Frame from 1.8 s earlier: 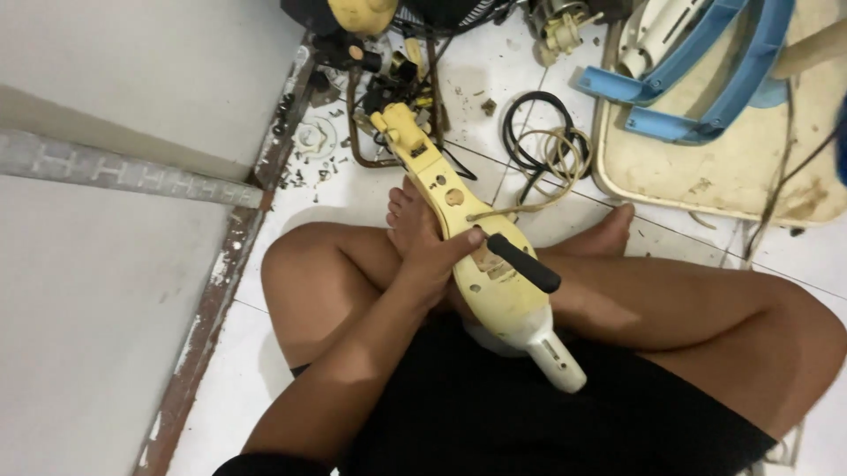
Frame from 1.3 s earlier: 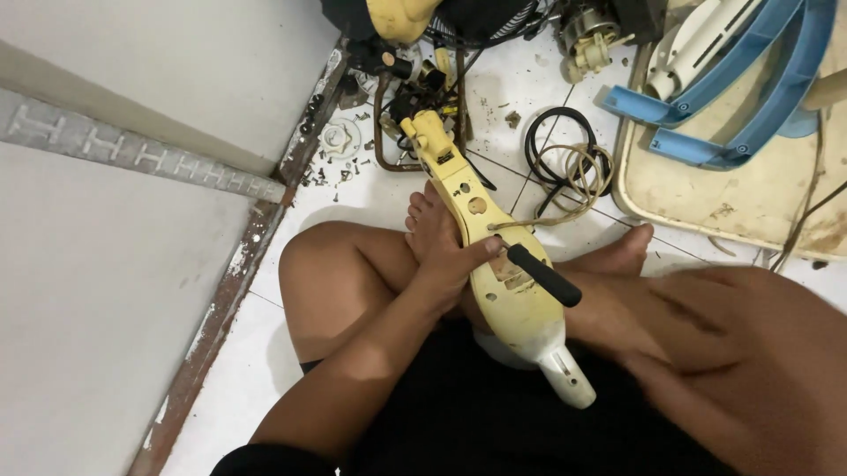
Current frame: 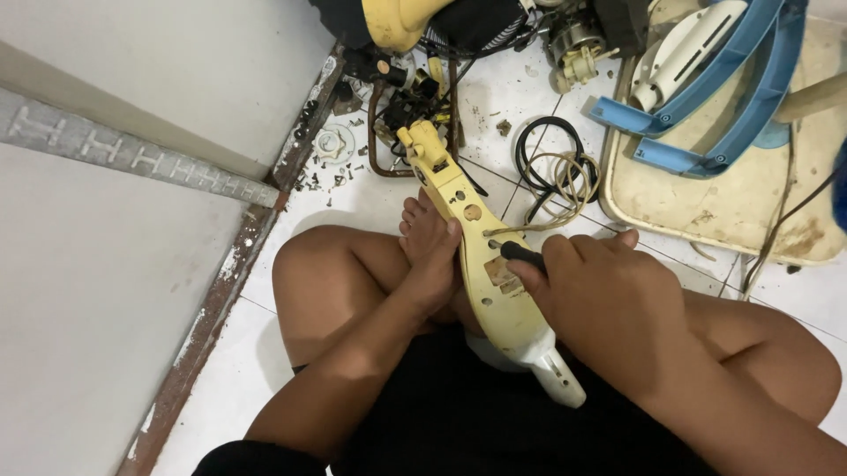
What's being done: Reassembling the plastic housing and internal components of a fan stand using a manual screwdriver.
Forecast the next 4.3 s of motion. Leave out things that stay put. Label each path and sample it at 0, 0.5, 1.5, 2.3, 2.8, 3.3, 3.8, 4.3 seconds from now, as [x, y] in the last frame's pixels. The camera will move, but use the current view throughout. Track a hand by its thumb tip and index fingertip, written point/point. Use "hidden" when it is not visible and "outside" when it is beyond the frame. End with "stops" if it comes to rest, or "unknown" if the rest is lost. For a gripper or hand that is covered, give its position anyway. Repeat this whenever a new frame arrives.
yellow plastic fan stand housing: [492, 268] [492, 268] [497, 264] [509, 258] [518, 249] [531, 242] stops
black-handled screwdriver: [521, 255] [520, 259] [531, 256] [704, 265] [730, 291] [590, 302] [589, 296] [583, 296]
left hand: [463, 223]/[442, 186] [457, 223]/[444, 190] [467, 224]/[456, 184] [467, 203]/[462, 199] [487, 193]/[490, 158] [513, 175]/[465, 195] [528, 190]/[519, 170] [509, 204]/[500, 158]
right hand: [510, 263]/[571, 270] [523, 274]/[562, 279] [533, 270]/[572, 278] [744, 296]/[755, 280] [797, 254]/[741, 250] [576, 284]/[568, 257] [572, 279]/[563, 251] [571, 270]/[560, 257]

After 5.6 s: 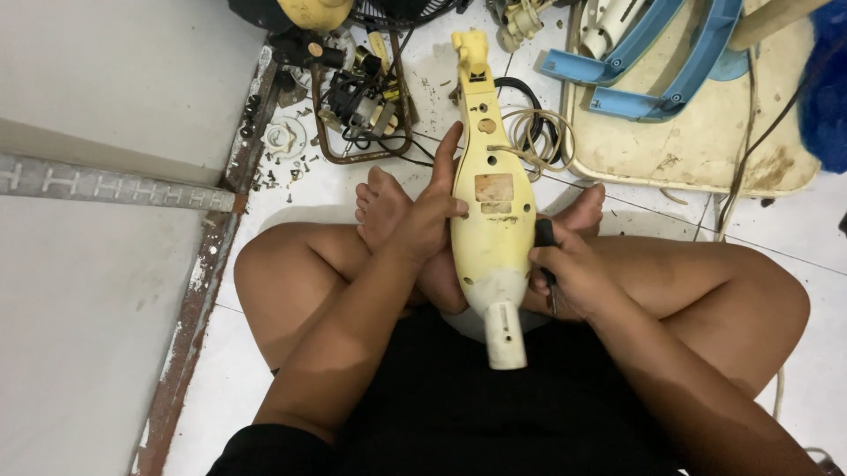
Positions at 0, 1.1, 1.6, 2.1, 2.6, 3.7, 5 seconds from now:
black-handled screwdriver: [547, 258] [547, 264] [543, 259] [553, 260] [552, 236] [622, 175] [623, 181]
left hand: [457, 207]/[454, 127] [487, 205]/[456, 133] [499, 176]/[470, 148] [495, 178]/[470, 145] [482, 169]/[454, 137] [252, 189]/[242, 186] [286, 154]/[285, 141]
right hand: [539, 254]/[520, 225] [542, 242]/[522, 212] [525, 235]/[516, 226] [517, 250]/[520, 234] [521, 240]/[535, 213] [612, 172]/[605, 153] [613, 175]/[606, 184]

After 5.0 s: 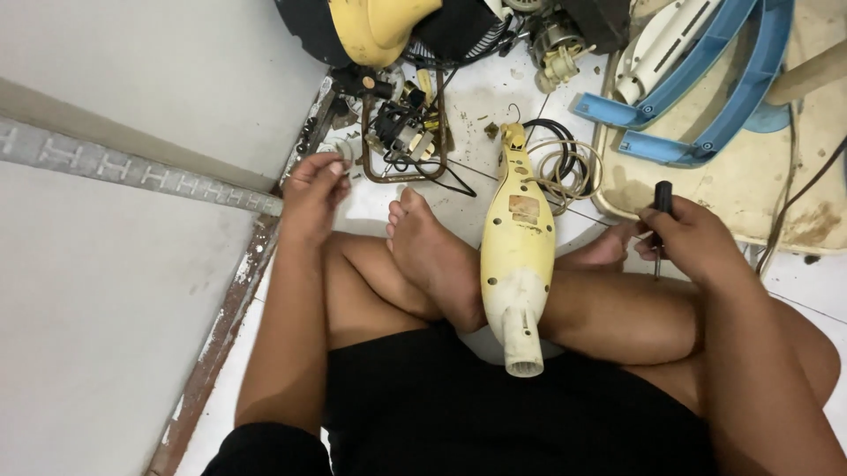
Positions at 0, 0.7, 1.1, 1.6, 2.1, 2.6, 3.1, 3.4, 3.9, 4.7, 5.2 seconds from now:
yellow plastic fan stand housing: [517, 241] [517, 241] [517, 241] [517, 241] [528, 256] [529, 253] [532, 220] [536, 224] stops
black-handled screwdriver: [660, 222] [658, 247] [676, 242] [621, 281] [646, 264] [649, 275] [603, 301] [604, 292] [598, 292] [619, 294] [640, 326]
small metal screw: [347, 163] [509, 251] [537, 254] [586, 286] [598, 272] [601, 277] [563, 306] [565, 297] [564, 297] hidden hidden
left hand: [338, 172]/[338, 160] [501, 264]/[510, 247] [537, 265]/[543, 250] [590, 293]/[609, 261] [539, 224]/[499, 176] [549, 225]/[499, 182] [534, 209]/[504, 156] [536, 218]/[506, 158] [538, 224]/[511, 161] stops
right hand: [651, 216]/[642, 224] [652, 256]/[643, 239] [672, 240]/[649, 233] [578, 289]/[581, 281] [597, 272]/[598, 258] [598, 290]/[607, 275] [568, 317]/[572, 306] [560, 309]/[570, 298] [560, 301]/[568, 298] [598, 309]/[594, 302] [608, 328]/[624, 306]

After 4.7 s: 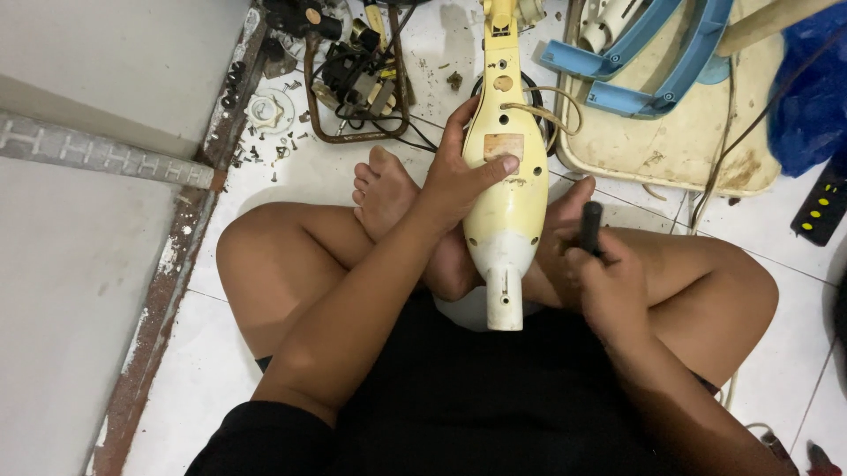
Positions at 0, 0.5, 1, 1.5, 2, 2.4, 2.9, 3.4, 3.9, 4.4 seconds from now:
yellow plastic fan stand housing: [504, 172] [505, 172] [506, 172] [507, 170] [501, 168] [504, 167] [505, 167] [502, 166] [499, 178] [499, 188]
black-handled screwdriver: [590, 231] [619, 257] [603, 263] [576, 267] [573, 266] [605, 270] [595, 272] [633, 238] [648, 246] [628, 251]
left hand: [513, 164]/[476, 98] [510, 163]/[477, 99] [514, 164]/[476, 100] [511, 163]/[482, 98] [503, 159]/[476, 99] [506, 157]/[478, 102] [508, 156]/[480, 100] [506, 156]/[479, 98] [489, 146]/[471, 119] [502, 148]/[481, 125]
right hand: [570, 247]/[566, 242] [588, 263]/[604, 240] [565, 259]/[587, 251] [552, 270]/[573, 253] [549, 267]/[564, 256] [572, 268]/[601, 255] [565, 266]/[591, 255] [604, 244]/[629, 229] [622, 262]/[634, 231] [597, 264]/[608, 235]

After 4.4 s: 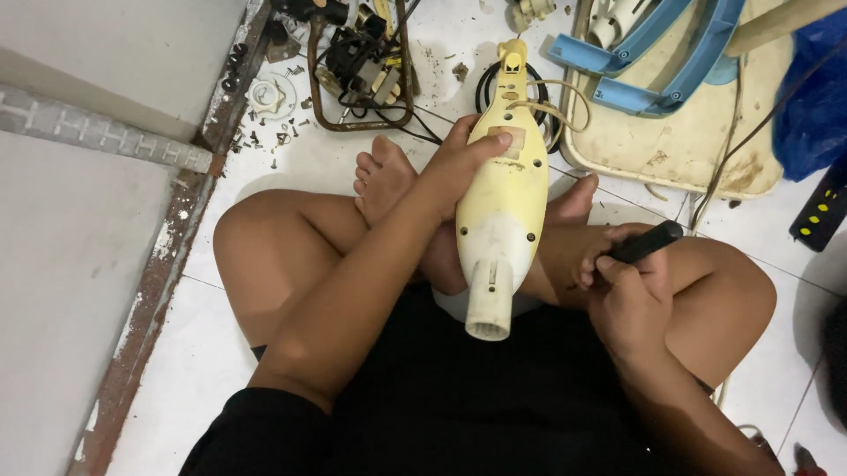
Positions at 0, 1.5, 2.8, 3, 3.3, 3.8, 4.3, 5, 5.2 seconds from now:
yellow plastic fan stand housing: [504, 182] [507, 175] [513, 180] [510, 178] [509, 179] [509, 179] [504, 184] [502, 163] [490, 132]
black-handled screwdriver: [633, 250] [611, 278] [568, 255] [577, 257] [570, 260] [562, 258] [561, 253] [575, 249] [594, 228]
left hand: [510, 142]/[489, 118] [521, 152]/[497, 109] [513, 163]/[497, 113] [507, 160]/[498, 111] [502, 162]/[498, 112] [502, 162]/[497, 111] [500, 161]/[489, 119] [496, 151]/[477, 119] [478, 141]/[482, 112]
right hand: [601, 262]/[613, 233] [590, 273]/[604, 269] [566, 267]/[583, 235] [575, 270]/[599, 244] [579, 281]/[580, 245] [561, 274]/[572, 247] [564, 271]/[585, 254] [584, 269]/[596, 248] [606, 255]/[619, 230]

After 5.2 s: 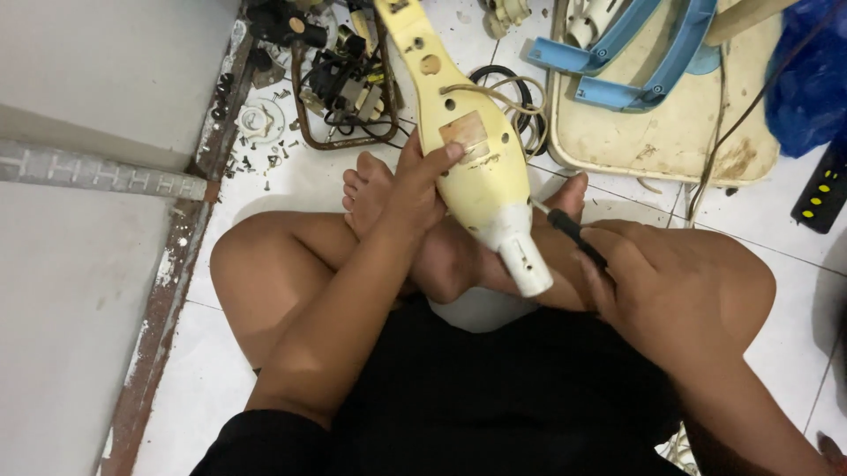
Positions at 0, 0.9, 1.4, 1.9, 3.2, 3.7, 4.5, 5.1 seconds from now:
yellow plastic fan stand housing: [464, 143] [441, 135] [442, 135] [445, 136] [449, 137] [452, 132] [454, 138] [461, 158]
black-handled screwdriver: [570, 230] [563, 206] [565, 204] [564, 207] [566, 194] [566, 194] [569, 207] [662, 195]
left hand: [453, 153]/[456, 124] [431, 122]/[428, 121] [436, 124]/[431, 121] [439, 120]/[430, 122] [444, 120]/[437, 115] [445, 122]/[440, 118] [443, 123]/[441, 123] [426, 115]/[456, 125]
right hand: [585, 256]/[594, 230] [556, 220]/[586, 217] [557, 215]/[587, 202] [562, 218]/[587, 209] [566, 211]/[572, 191] [559, 216]/[578, 190] [565, 223]/[594, 211] [637, 233]/[648, 205]

